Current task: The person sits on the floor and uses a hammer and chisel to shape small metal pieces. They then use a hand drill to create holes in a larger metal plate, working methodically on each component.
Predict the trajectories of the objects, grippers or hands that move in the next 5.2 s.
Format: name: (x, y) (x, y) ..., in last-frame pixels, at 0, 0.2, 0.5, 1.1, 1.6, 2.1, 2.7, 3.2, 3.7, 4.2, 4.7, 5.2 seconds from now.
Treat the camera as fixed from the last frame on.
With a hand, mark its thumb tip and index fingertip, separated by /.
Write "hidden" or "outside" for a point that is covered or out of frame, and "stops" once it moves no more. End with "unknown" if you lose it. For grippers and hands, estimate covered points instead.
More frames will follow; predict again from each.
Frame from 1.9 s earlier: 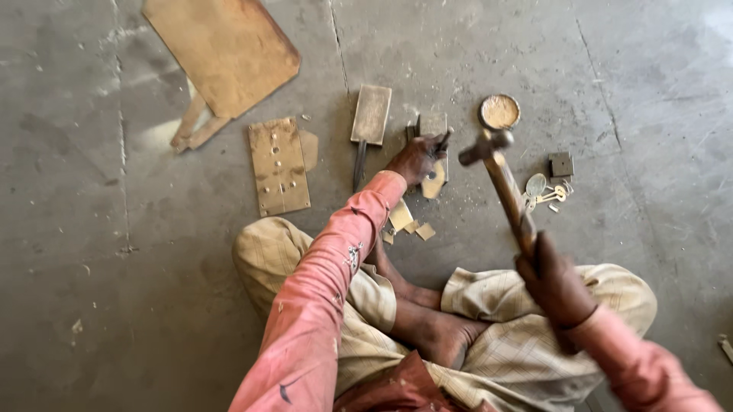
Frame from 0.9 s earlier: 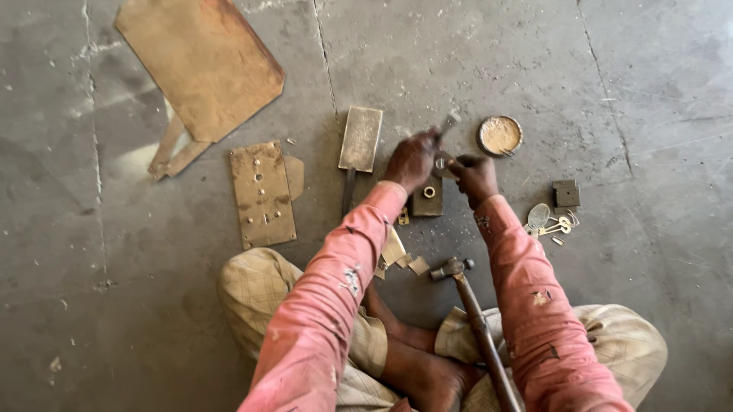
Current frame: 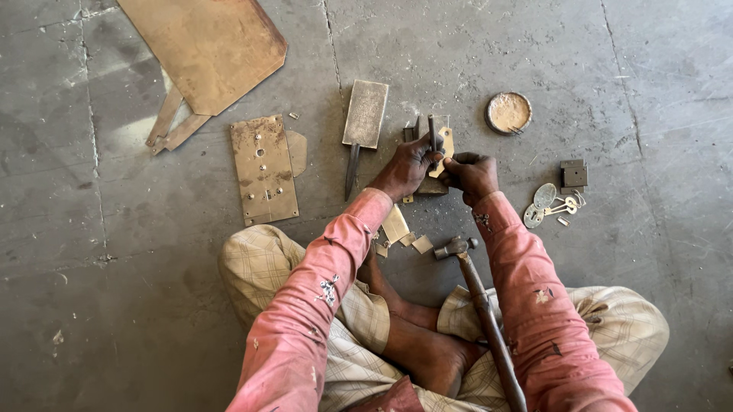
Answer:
ball-peen hammer with wooden handle: (487, 320) (487, 320) (484, 323) (561, 233) (556, 239) (527, 257) (487, 310) (487, 310) (487, 310) (493, 312) (707, 201) (706, 274)
thin steel punch: (432, 135) (435, 136) (454, 148) (461, 150) (451, 157) (439, 146) (423, 126) (421, 128) (430, 138) (445, 148) (458, 151) (460, 154)
diamond-shaped brass plate with holes: (442, 153) (440, 153) (442, 143) (442, 143) (442, 143) (444, 148) (439, 151) (454, 176) (442, 187) (445, 191) stops
small steel ring: (434, 186) (434, 186) (434, 186) (434, 186) (434, 186) (434, 186) (434, 186) (425, 164) hidden hidden hidden hidden
left hand: (441, 154)/(445, 144) (441, 152)/(444, 152) (448, 157)/(453, 154) (453, 162)/(458, 157) (442, 164)/(455, 157) (443, 150)/(442, 154) (432, 144)/(434, 145) (425, 153)/(417, 160) (441, 154)/(444, 148) (452, 164)/(450, 151) (459, 161)/(458, 156) (458, 165)/(465, 149)
right hand: (448, 158)/(449, 160) (460, 169)/(462, 175) (482, 320)/(487, 315) (567, 260)/(579, 249) (558, 271)/(571, 257) (523, 289)/(532, 286) (477, 166)/(454, 149) (463, 180)/(464, 170) (449, 191)/(449, 185) (473, 282)/(486, 262) (576, 272)/(582, 258) (609, 261)/(615, 261)

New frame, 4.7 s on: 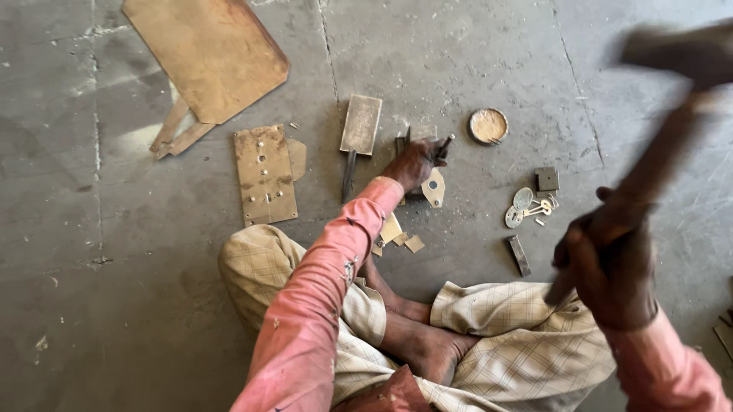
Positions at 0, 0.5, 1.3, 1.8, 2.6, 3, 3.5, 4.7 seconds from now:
ball-peen hammer with wooden handle: (647, 172) (646, 223) (464, 156) (474, 137) (517, 195) (533, 210) (469, 145) (459, 229)
thin steel punch: (443, 147) (446, 149) (417, 121) (414, 127) (440, 148) (447, 151) (429, 140) (361, 217)
diamond-shaped brass plate with holes: (433, 185) (433, 185) (425, 176) (435, 150) (443, 151) (443, 151) (437, 153) hidden
left hand: (444, 156)/(444, 150) (444, 160)/(449, 145) (425, 129)/(432, 132) (424, 139)/(427, 135) (444, 159)/(443, 149) (445, 162)/(444, 154) (433, 151)/(433, 150) (379, 226)/(377, 227)
right hand: (548, 244)/(553, 232) (574, 226)/(579, 226) (439, 174)/(451, 165) (449, 152)/(464, 146) (515, 219)/(524, 215) (521, 229)/(532, 225) (446, 158)/(458, 153) (443, 238)/(448, 230)

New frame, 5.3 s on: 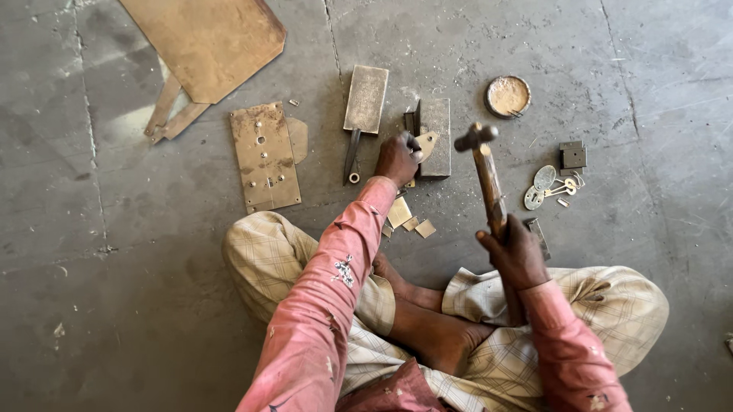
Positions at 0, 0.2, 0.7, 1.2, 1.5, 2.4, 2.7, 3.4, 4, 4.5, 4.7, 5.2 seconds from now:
ball-peen hammer with wooden handle: (497, 217) (559, 179) (485, 190) (505, 204) (627, 200) (509, 197) (522, 165) (524, 165) (505, 176) (501, 192) (497, 185) (512, 280)
diamond-shaped brass plate with holes: (424, 145) (425, 147) (423, 150) (417, 141) (421, 138) (429, 138) (437, 138) (450, 144) (419, 138) (423, 143) (423, 132) (374, 167)
left hand: (425, 152)/(416, 150) (422, 154)/(413, 147) (424, 157)/(414, 149) (415, 131)/(401, 129) (413, 129)/(395, 136) (445, 169)/(429, 157) (444, 151)/(446, 150) (450, 150)/(393, 139) (424, 140)/(409, 137) (421, 131)/(406, 137) (419, 129)/(401, 132) (371, 177)/(366, 163)
right hand: (482, 237)/(495, 232) (519, 214)/(531, 211) (475, 208)/(490, 204) (495, 222)/(506, 223) (545, 210)/(544, 212) (500, 215)/(515, 218) (510, 193)/(525, 193) (504, 188)/(517, 175) (500, 198)/(517, 196) (500, 211)/(516, 203) (497, 205)/(514, 199) (504, 283)/(502, 290)

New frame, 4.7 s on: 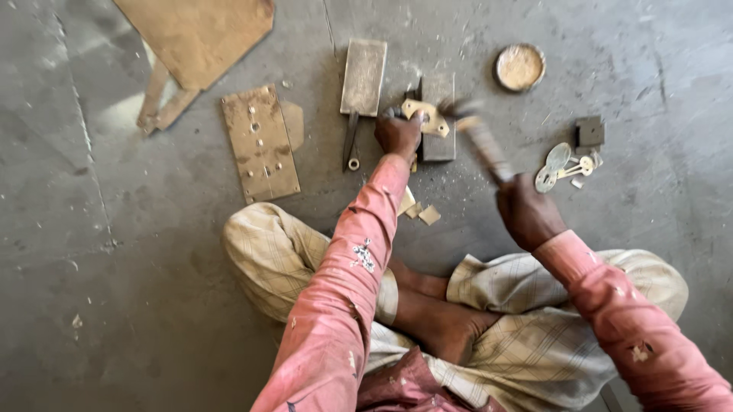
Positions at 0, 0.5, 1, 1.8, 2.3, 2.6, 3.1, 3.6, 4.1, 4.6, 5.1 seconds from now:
ball-peen hammer with wooden handle: (503, 174) (520, 272) (510, 269) (501, 187) (484, 187) (505, 184) (507, 179) (489, 186) (521, 254) (519, 264) (519, 264)
diamond-shaped brass plate with holes: (425, 118) (374, 157) (391, 144) (421, 121) (419, 120) (424, 133) (433, 152) (433, 160) (413, 151) (391, 142) (391, 142)
rectangular metal lock plate with studs: (260, 144) (260, 144) (260, 144) (260, 144) (260, 144) (260, 144) (260, 144) (260, 144) (260, 144) (317, 173) (264, 237)
left hand: (421, 114)/(402, 118) (371, 168)/(366, 153) (441, 126)/(428, 122) (422, 124)/(413, 128) (418, 124)/(405, 126) (421, 135)/(415, 128) (431, 147)/(424, 141) (432, 149)/(423, 145) (388, 143)/(381, 137) (383, 143)/(380, 123) (399, 155)/(401, 125)
right hand: (503, 196)/(521, 189) (511, 276)/(509, 282) (504, 271)/(500, 276) (496, 210)/(514, 205) (481, 205)/(499, 202) (498, 206)/(517, 205) (501, 205)/(516, 202) (488, 203)/(506, 200) (512, 257)/(512, 263) (544, 316)/(544, 322) (701, 243)/(701, 244)

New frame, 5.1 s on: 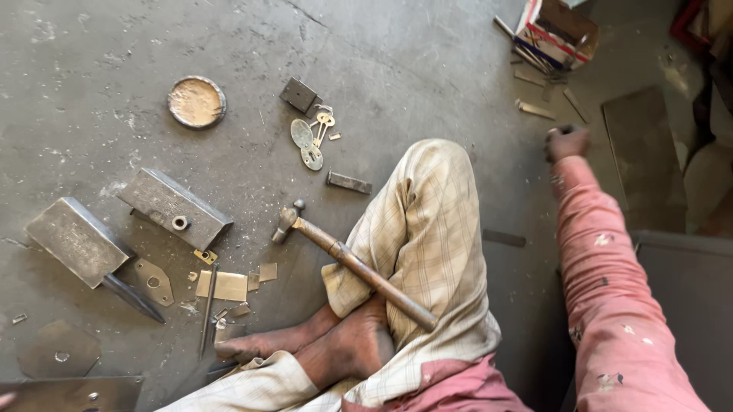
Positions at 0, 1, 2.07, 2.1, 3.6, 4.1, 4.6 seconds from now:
rectangular metal lock plate with studs: (74, 395) (242, 268) (252, 279) (252, 277) (185, 327) (196, 311) (182, 317)
T-handle hand drill: hidden hidden (278, 274) (281, 275) (270, 276) (261, 274) (266, 282)
left hand: (202, 218)/(179, 194) (236, 261)/(220, 239) (255, 263)/(243, 257) (255, 264)/(244, 258) (237, 303)/(221, 259) (240, 296)/(229, 251) (240, 302)/(223, 254)
right hand: (547, 124)/(549, 124) (488, 165)/(489, 141) (280, 286)/(262, 262) (281, 287)/(264, 262) (279, 292)/(267, 270) (282, 284)/(255, 271) (278, 296)/(262, 268)

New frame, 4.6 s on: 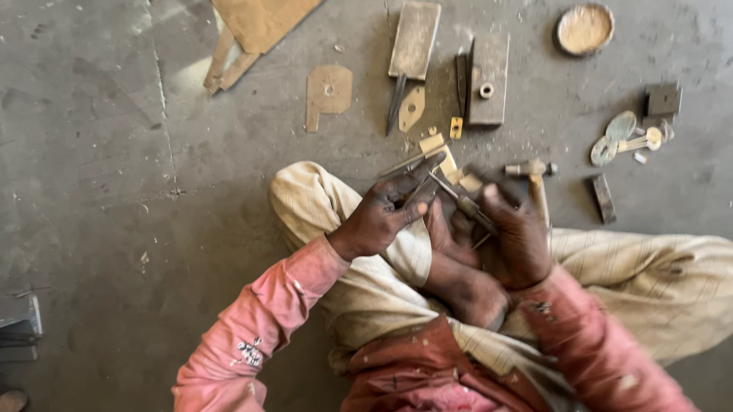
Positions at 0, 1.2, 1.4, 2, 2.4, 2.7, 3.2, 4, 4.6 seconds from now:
rectangular metal lock plate with studs: (419, 187) (413, 189) (421, 197) (423, 184) (431, 186) (433, 184) (431, 189) (426, 191) (433, 200)
T-handle hand drill: (466, 204) (469, 207) (465, 205) (476, 186) (485, 188) (484, 186) (485, 190) (477, 190) (486, 203)
left hand: (427, 206)/(438, 157) (425, 213)/(439, 167) (428, 217)/(443, 171) (435, 198)/(437, 145) (444, 204)/(450, 149) (441, 198)/(447, 147) (442, 200)/(448, 148) (440, 203)/(442, 147) (448, 213)/(451, 158)
right hand: (471, 223)/(468, 190) (463, 246)/(478, 199) (462, 238)/(468, 199) (478, 227)/(507, 178) (531, 186)/(516, 184) (508, 207)/(522, 189) (510, 210)/(528, 194) (499, 225)/(523, 197) (493, 238)/(519, 208)

